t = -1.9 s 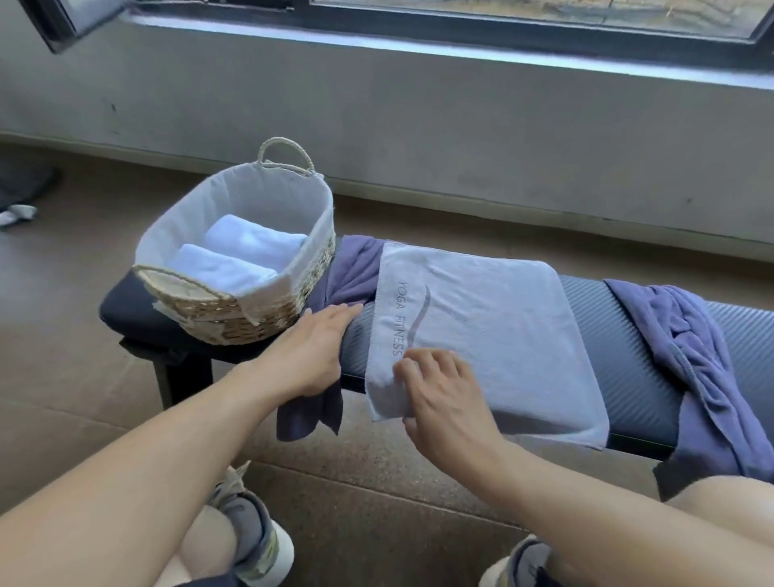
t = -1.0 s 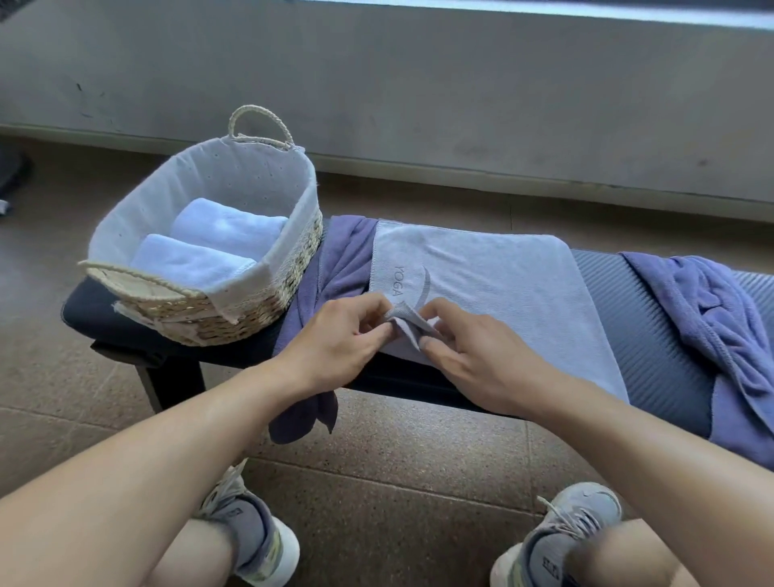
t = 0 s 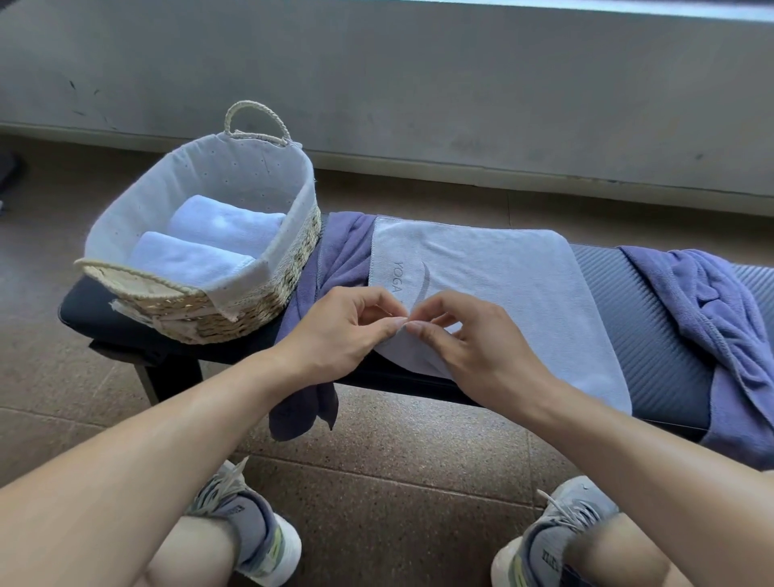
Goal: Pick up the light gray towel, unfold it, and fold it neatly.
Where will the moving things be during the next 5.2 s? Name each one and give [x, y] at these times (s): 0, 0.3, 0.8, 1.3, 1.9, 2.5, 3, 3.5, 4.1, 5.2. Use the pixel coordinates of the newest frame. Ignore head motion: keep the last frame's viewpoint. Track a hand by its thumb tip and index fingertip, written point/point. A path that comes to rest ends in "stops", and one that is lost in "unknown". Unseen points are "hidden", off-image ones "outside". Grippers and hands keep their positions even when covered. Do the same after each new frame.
light gray towel: [496, 300] [494, 301] [473, 292] [482, 296] [507, 362] [491, 349] [490, 347] [478, 345] [491, 349] [505, 326]
left hand: [406, 322]/[406, 325] [421, 338]/[412, 332] [390, 287]/[387, 300] [402, 316]/[390, 300] [411, 324]/[400, 353] [389, 267]/[387, 297] [390, 274]/[382, 294] [460, 320]/[450, 281] [443, 312]/[414, 285] [416, 280]/[440, 268]
right hand: [410, 323]/[409, 328] [412, 322]/[413, 325] [523, 353]/[492, 321] [568, 321]/[579, 330] [603, 382]/[625, 385] [581, 298]/[590, 298] [575, 295]/[588, 300] [485, 325]/[485, 289] [533, 317]/[545, 288] [562, 292]/[547, 281]

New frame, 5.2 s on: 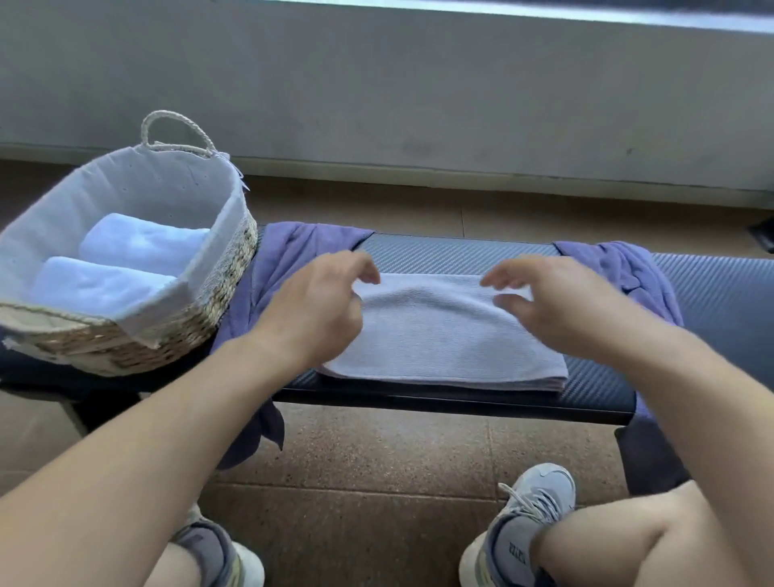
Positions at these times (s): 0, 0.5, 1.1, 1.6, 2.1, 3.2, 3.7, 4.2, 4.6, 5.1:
light gray towel: [441, 330] [421, 326] [423, 330] [426, 331] [421, 329] [439, 329] [438, 328] stops
left hand: [350, 291]/[374, 276] [420, 346]/[397, 268] [403, 312]/[375, 262] [396, 327]/[380, 273] [397, 323]/[379, 270] [411, 324]/[408, 281] [402, 393]/[407, 306] [356, 374]/[372, 348] [325, 364]/[336, 360] [317, 356]/[322, 372]
right hand: [494, 292]/[479, 283] [414, 328]/[420, 275] [407, 335]/[405, 289] [405, 334]/[418, 283] [423, 313]/[433, 271] [516, 289]/[537, 300] [517, 348]/[559, 364] [530, 357]/[549, 355] [529, 363]/[555, 380] [509, 346]/[561, 367]

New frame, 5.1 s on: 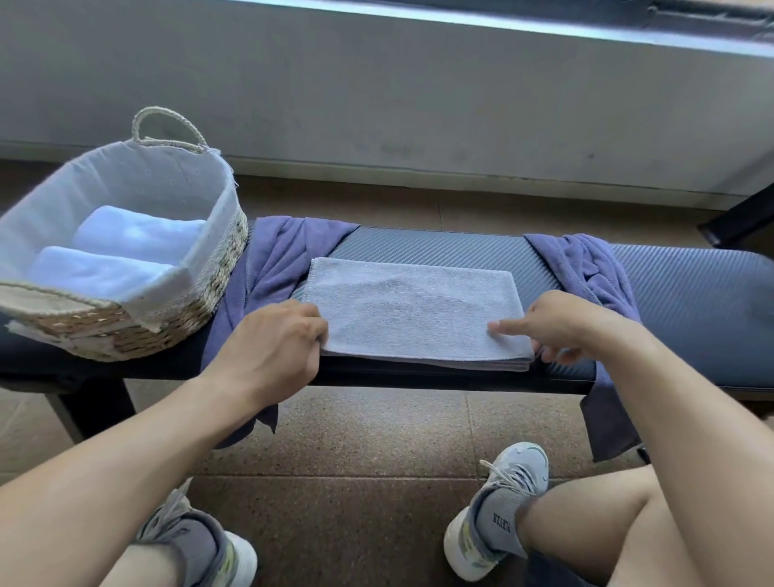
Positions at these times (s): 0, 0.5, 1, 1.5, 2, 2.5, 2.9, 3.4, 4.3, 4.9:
light gray towel: [417, 312] [410, 313] [420, 315] [440, 313] [391, 328] [378, 325] [370, 328] [368, 328] [373, 326] [387, 326]
left hand: [312, 335]/[316, 352] [360, 313]/[361, 285] [379, 314]/[363, 267] [394, 326]/[371, 281] [342, 283]/[346, 263] [325, 268]/[335, 293] [326, 278]/[331, 286] [330, 272]/[330, 276] [353, 306]/[342, 268] [374, 327]/[371, 283]
right hand: [486, 325]/[532, 344] [448, 291]/[470, 248] [485, 291]/[508, 287] [492, 282]/[500, 276] [388, 288]/[390, 257] [333, 317]/[338, 285] [371, 268]/[357, 252] [324, 325]/[362, 263] [345, 342]/[382, 281] [409, 295]/[435, 300]

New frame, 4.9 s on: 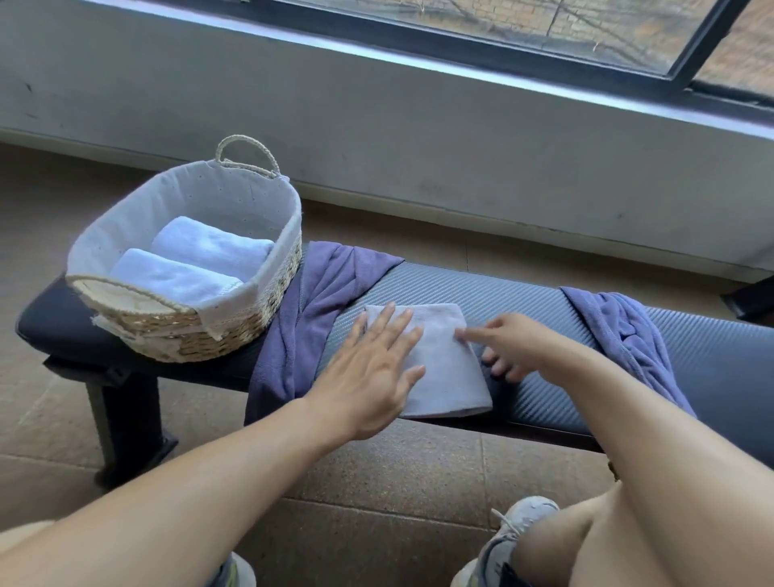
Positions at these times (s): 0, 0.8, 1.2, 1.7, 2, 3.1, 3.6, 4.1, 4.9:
light gray towel: [432, 361] [428, 357] [423, 348] [422, 344] [423, 357] [418, 350] [422, 345] [424, 360] [429, 362]
left hand: [421, 361]/[420, 317] [399, 341]/[402, 301] [390, 333]/[383, 316] [365, 331]/[387, 319] [362, 340]/[389, 345] [399, 367]/[409, 328] [396, 354]/[393, 329] [439, 364]/[412, 355] [413, 288]/[403, 313]
right hand: [453, 333]/[474, 341] [448, 340]/[430, 303] [456, 350]/[456, 322] [475, 330]/[463, 319] [447, 380]/[464, 364] [441, 365]/[428, 329] [445, 350]/[447, 321] [436, 318]/[445, 310] [423, 329]/[403, 331]

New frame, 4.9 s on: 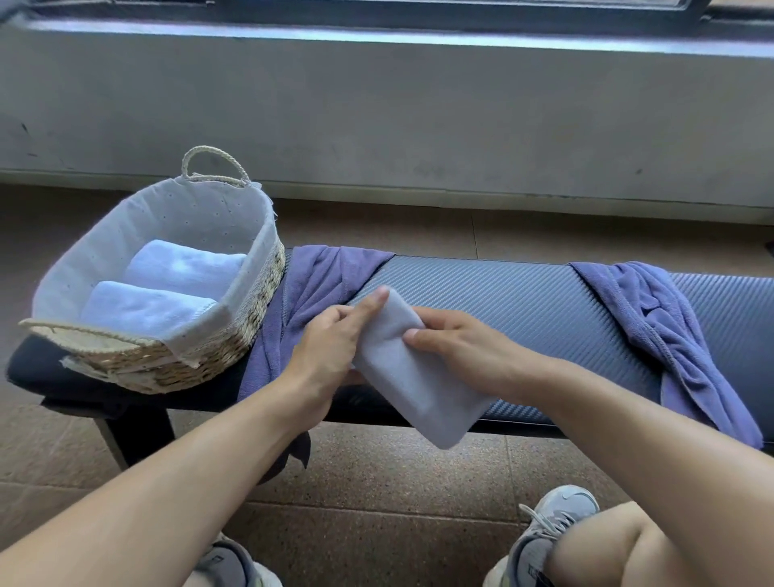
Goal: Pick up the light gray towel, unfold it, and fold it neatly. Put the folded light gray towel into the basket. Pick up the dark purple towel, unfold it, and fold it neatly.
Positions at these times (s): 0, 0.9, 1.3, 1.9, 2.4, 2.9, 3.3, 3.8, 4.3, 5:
light gray towel: [420, 369] [382, 362] [320, 290] [216, 208] [205, 232] [204, 237] [200, 234] [206, 240] [212, 233] [212, 233]
left hand: [391, 291]/[390, 316] [324, 273]/[326, 258] [218, 269]/[211, 254] [212, 299]/[204, 295] [207, 299]/[207, 295] [205, 297]/[203, 288] [203, 303]/[207, 292] [196, 304]/[206, 291] [223, 266]/[220, 260] [356, 363]/[345, 325]
right hand: [410, 333]/[389, 337] [374, 331]/[366, 289] [316, 256]/[304, 224] [177, 187]/[198, 188] [192, 217]/[216, 223] [193, 221]/[217, 230] [204, 231]/[197, 215] [205, 252]/[207, 222] [240, 246]/[225, 211] [378, 348]/[377, 292]

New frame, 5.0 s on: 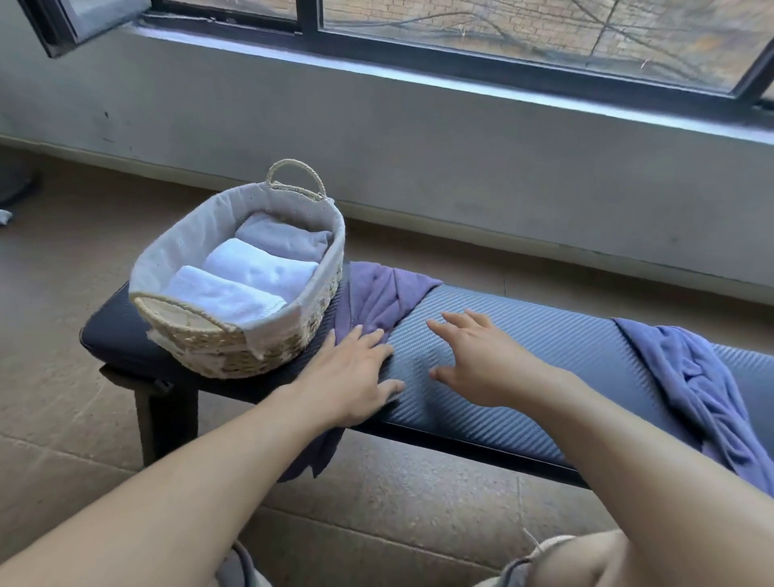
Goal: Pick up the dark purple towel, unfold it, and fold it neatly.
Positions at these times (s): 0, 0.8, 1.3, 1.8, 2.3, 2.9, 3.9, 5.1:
dark purple towel: [363, 315] [413, 380] [447, 384] [449, 389] [446, 376] [467, 382] [465, 366] [463, 356]
left hand: [406, 380]/[395, 342] [387, 388]/[441, 390] [378, 348]/[393, 337] [379, 360]/[384, 355] [393, 305]/[374, 335] [389, 362]/[347, 358] [409, 304]/[366, 296] [429, 300]/[410, 322]
right hand: [427, 369]/[430, 316] [449, 355]/[412, 341] [488, 368]/[480, 364] [454, 358]/[477, 355] [497, 348]/[514, 341] [554, 313]/[540, 310] [496, 307]/[501, 312] [482, 295]/[486, 293]

